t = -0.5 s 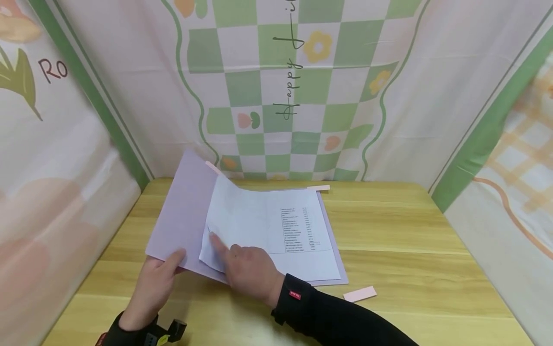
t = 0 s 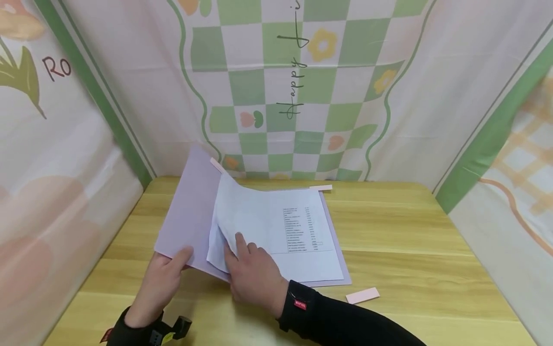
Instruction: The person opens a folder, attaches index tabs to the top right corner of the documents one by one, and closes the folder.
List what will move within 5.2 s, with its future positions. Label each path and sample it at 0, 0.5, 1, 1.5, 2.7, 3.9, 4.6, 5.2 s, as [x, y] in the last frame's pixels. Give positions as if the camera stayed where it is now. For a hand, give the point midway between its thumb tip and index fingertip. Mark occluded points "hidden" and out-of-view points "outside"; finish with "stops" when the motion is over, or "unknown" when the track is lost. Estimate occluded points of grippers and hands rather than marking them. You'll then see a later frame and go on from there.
purple folder: [242, 229] [240, 227] [238, 228] [241, 231] [245, 232] [244, 230] [267, 227] [288, 222]
white printed documents: [274, 231] [275, 228] [279, 222] [290, 223] [294, 238] stops
left hand: [198, 236] [201, 238] [202, 240] [201, 241] [201, 246] [205, 228] [261, 244] [297, 266]
right hand: [236, 262] [233, 247] [253, 233] [282, 237] [337, 273] [313, 238] [332, 245] [341, 234]

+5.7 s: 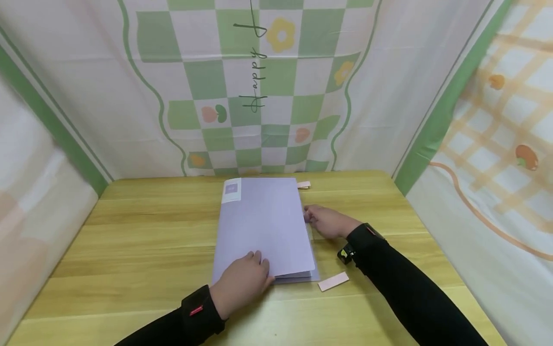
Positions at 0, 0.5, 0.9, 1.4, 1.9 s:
left hand: [275, 278] [270, 286] [265, 284] [263, 273] [252, 252]
right hand: [317, 221] [317, 220] [316, 222] [300, 228] [288, 243]

